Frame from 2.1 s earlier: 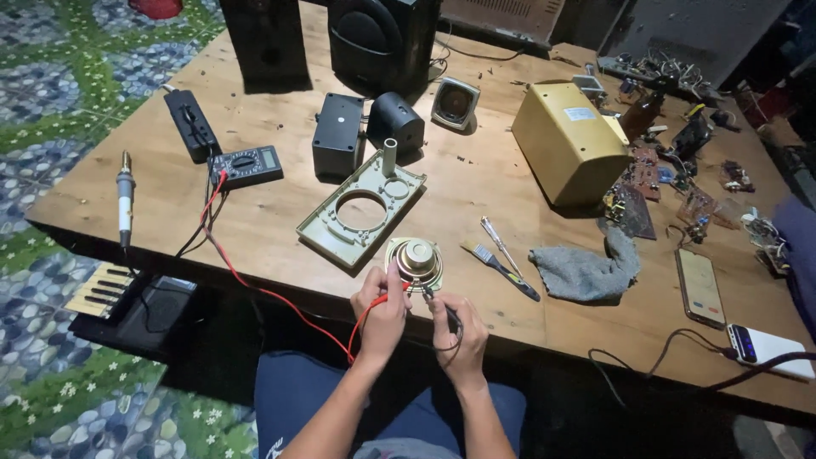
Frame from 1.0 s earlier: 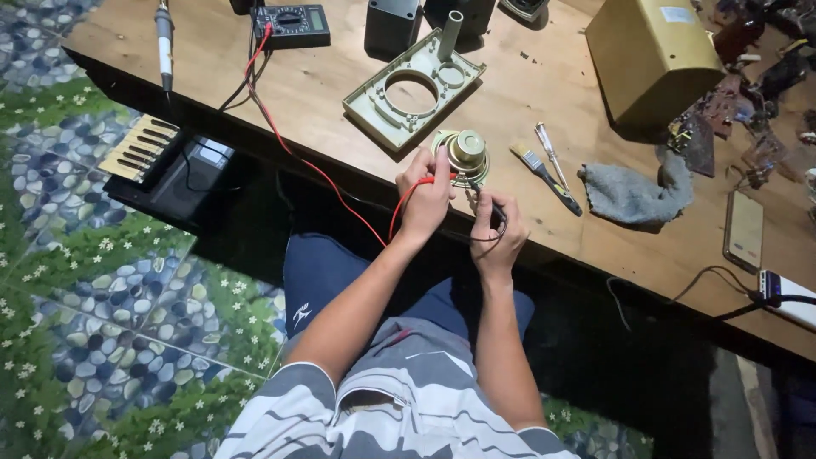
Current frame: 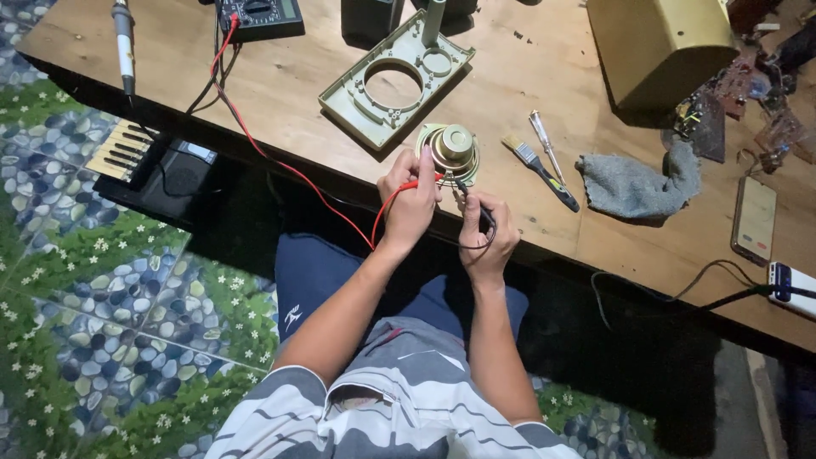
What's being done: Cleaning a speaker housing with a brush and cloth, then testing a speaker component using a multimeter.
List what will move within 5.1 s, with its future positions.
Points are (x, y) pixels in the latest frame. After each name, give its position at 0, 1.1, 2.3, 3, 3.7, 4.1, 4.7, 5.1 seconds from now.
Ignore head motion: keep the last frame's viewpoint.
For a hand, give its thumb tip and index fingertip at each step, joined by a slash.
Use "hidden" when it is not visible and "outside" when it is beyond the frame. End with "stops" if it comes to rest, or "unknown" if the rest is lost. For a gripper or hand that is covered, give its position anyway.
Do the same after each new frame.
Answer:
small round metal speaker driver: (451, 149) (452, 145) (474, 81) (496, 29) (498, 8) stops
red multimeter probe with lead: (416, 184) (418, 179) (444, 113) (480, 43) (475, 29) (474, 39) stops
black multimeter probe with lead: (476, 204) (478, 203) (490, 137) (524, 45) (525, 48) stops
left hand: (428, 148)/(431, 182) (429, 145)/(431, 179) (460, 83)/(450, 113) (491, 20)/(491, 37) (488, 1)/(481, 34) (487, 11)/(478, 41) stops
right hand: (472, 194)/(471, 199) (473, 190)/(472, 193) (484, 128)/(486, 134) (523, 36)/(517, 46) (529, 40)/(520, 50) stops

